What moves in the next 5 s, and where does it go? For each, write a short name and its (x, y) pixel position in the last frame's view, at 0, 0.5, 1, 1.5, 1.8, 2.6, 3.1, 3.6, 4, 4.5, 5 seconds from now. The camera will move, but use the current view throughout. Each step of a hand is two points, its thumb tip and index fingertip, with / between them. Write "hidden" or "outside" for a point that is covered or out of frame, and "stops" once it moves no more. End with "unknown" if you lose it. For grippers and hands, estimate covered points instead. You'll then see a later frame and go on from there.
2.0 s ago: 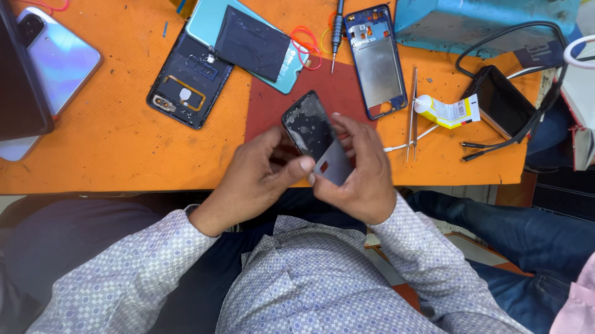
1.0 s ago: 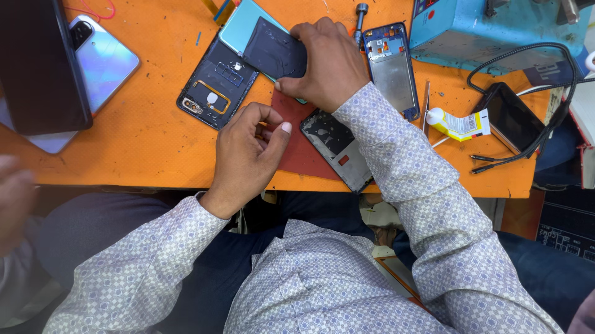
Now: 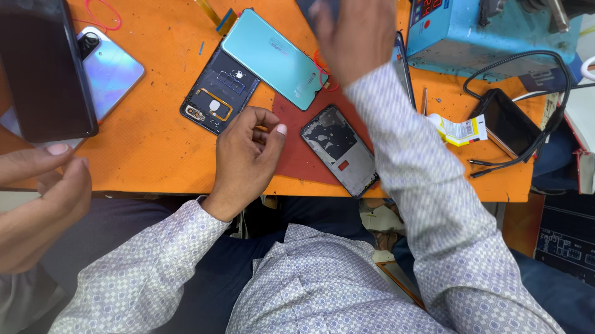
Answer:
replacement screen with teal back: (273, 59) (272, 40) (290, 155) (299, 175) (297, 173) (295, 168) (293, 168) (294, 169) stops
flat black phone battery: (299, 41) (331, 16) stops
left hand: (283, 126)/(276, 123) (266, 108)/(263, 118) (264, 104)/(276, 102) (283, 118)/(292, 115) (286, 120)/(293, 122) (291, 116)/(299, 105) (292, 120)/(298, 109) (294, 119)/(299, 112) (296, 122)/(298, 114) (290, 121)/(294, 122) (290, 129)/(290, 106)

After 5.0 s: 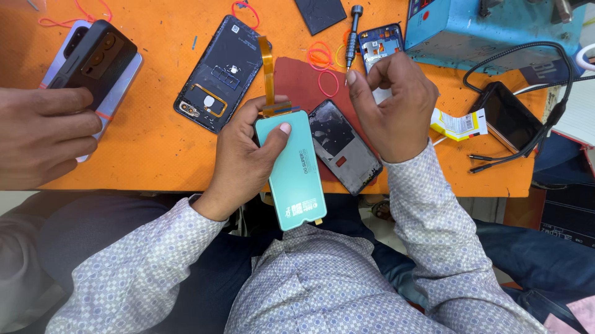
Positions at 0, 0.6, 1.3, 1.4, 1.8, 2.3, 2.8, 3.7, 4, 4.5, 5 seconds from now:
replacement screen with teal back: (292, 170) (298, 164) (301, 165) (299, 164) (295, 154) (292, 150) (296, 154) (302, 174) stops
left hand: (287, 125)/(287, 101) (298, 130)/(294, 105) (308, 141)/(307, 135) (304, 138)/(304, 134) (297, 129)/(301, 126) (295, 129)/(298, 124) (299, 133)/(303, 129) (315, 159)/(318, 138) (310, 161)/(317, 137) (307, 160)/(315, 136) (304, 159)/(313, 132)
right hand: (353, 75)/(372, 73) (318, 169)/(315, 168) (316, 124)/(324, 120) (318, 128)/(325, 123) (318, 146)/(323, 158) (321, 156)/(323, 154) (341, 137)/(334, 128) (321, 140)/(321, 129) (320, 142)/(318, 132) (320, 141)/(316, 137) (316, 142)/(312, 134)

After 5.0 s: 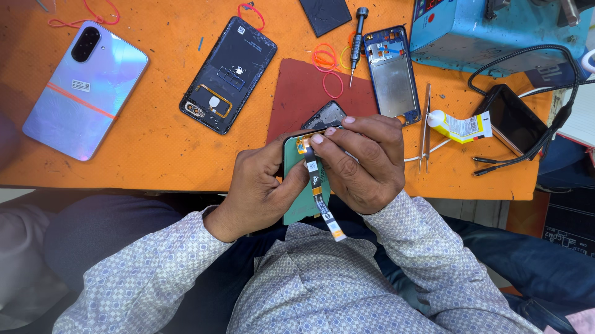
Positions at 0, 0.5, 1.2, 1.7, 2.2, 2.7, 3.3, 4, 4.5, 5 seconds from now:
black phone chassis: (327, 117) (327, 117) (327, 117) (327, 117) (327, 117) (327, 117) (327, 117) (327, 117) (327, 117) (348, 130)
replacement screen with teal back: (306, 179) (307, 178) (307, 183) (307, 184) (313, 181) (295, 145) (302, 144) (299, 139) (307, 147) (338, 200)
left hand: (305, 165)/(314, 137) (308, 163)/(312, 142) (307, 155)/(311, 147) (312, 162)/(317, 153) (314, 164)/(321, 150) (290, 136)/(297, 117) (301, 147)/(302, 140) (293, 140)/(296, 133) (297, 146)/(301, 137) (320, 182)/(332, 176)
right hand: (317, 147)/(313, 140) (324, 157)/(312, 137) (321, 146)/(323, 121) (324, 143)/(331, 103) (332, 145)/(340, 110) (307, 171)/(311, 135) (344, 153)/(332, 147) (363, 141)/(354, 145) (367, 144)/(362, 141) (330, 182)/(358, 170)

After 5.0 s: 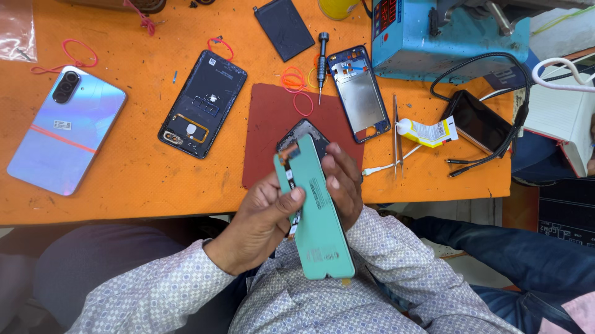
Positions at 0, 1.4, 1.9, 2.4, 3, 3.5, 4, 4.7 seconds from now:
black phone chassis: (309, 139) (328, 166) (307, 168) (295, 175) (284, 174) (284, 174) (279, 168) (275, 169)
replacement screen with teal back: (315, 207) (388, 182) (355, 184) (325, 180) (325, 180) (329, 171) (300, 172) (295, 174)
left hand: (295, 191)/(308, 185) (330, 186)/(321, 134) (291, 202)/(300, 127) (286, 207)/(302, 133) (268, 200)/(296, 133) (267, 195)/(296, 132) stops
right hand: (307, 191)/(329, 176) (383, 206)/(377, 164) (349, 223)/(355, 160) (327, 226)/(331, 158) (325, 225)/(323, 153) (335, 203)/(331, 141) (299, 218)/(312, 144) (292, 223)/(303, 149)

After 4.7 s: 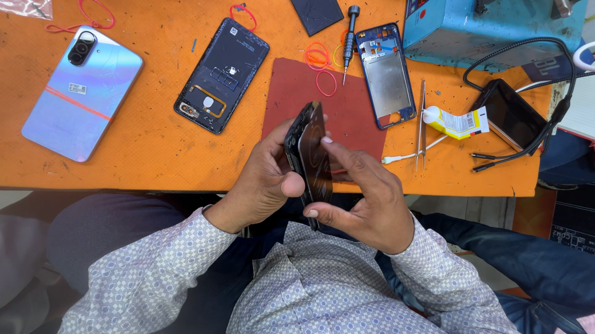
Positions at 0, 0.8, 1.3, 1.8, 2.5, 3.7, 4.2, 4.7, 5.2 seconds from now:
black phone chassis: (298, 160) (297, 162) (299, 162) (299, 170) (286, 168) (268, 156) (265, 157) (275, 163) (289, 157)
replacement screen with teal back: (316, 165) (316, 167) (311, 160) (304, 165) (288, 166) (266, 154) (263, 155) (275, 162) (290, 155)
left hand: (291, 188)/(316, 123) (290, 189)/(319, 124) (293, 192)/(320, 121) (289, 162)/(318, 118) (254, 114)/(308, 120) (224, 118)/(270, 96) (224, 121)/(270, 92) (257, 148)/(286, 101) (271, 135)/(290, 104)
right hand: (308, 217)/(327, 140) (305, 219)/(330, 144) (301, 216)/(330, 141) (302, 230)/(309, 158) (321, 209)/(324, 189) (335, 188)/(327, 182) (348, 172)/(336, 187) (334, 182)/(329, 175) (326, 188)/(320, 174)

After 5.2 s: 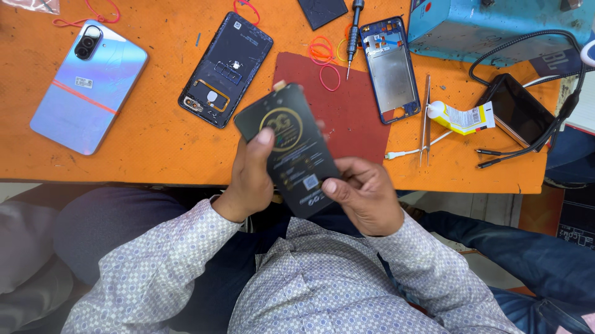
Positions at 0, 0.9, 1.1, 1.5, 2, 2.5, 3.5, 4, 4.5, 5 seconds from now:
black phone chassis: (289, 152) (284, 158) (284, 159) (285, 161) (285, 162) (285, 163) (278, 159) (283, 164) (287, 164) (290, 173)
replacement screen with teal back: (290, 150) (278, 163) (278, 165) (279, 167) (279, 167) (279, 167) (273, 163) (278, 167) (281, 167) (287, 174)
left hand: (269, 129)/(289, 99) (231, 148)/(306, 111) (237, 154)/(311, 116) (241, 161)/(313, 116) (246, 162)/(313, 119) (250, 148)/(304, 114) (222, 131)/(301, 109) (230, 124)/(306, 115) (243, 125)/(305, 119) (239, 121)/(318, 123)
right hand: (327, 183)/(321, 169) (304, 172)/(319, 162) (302, 166)/(315, 157) (301, 162)/(307, 145) (302, 162)/(303, 143) (300, 169)/(296, 142) (317, 185)/(312, 173) (315, 186)/(315, 176) (318, 192)/(310, 174) (350, 155)/(357, 152)

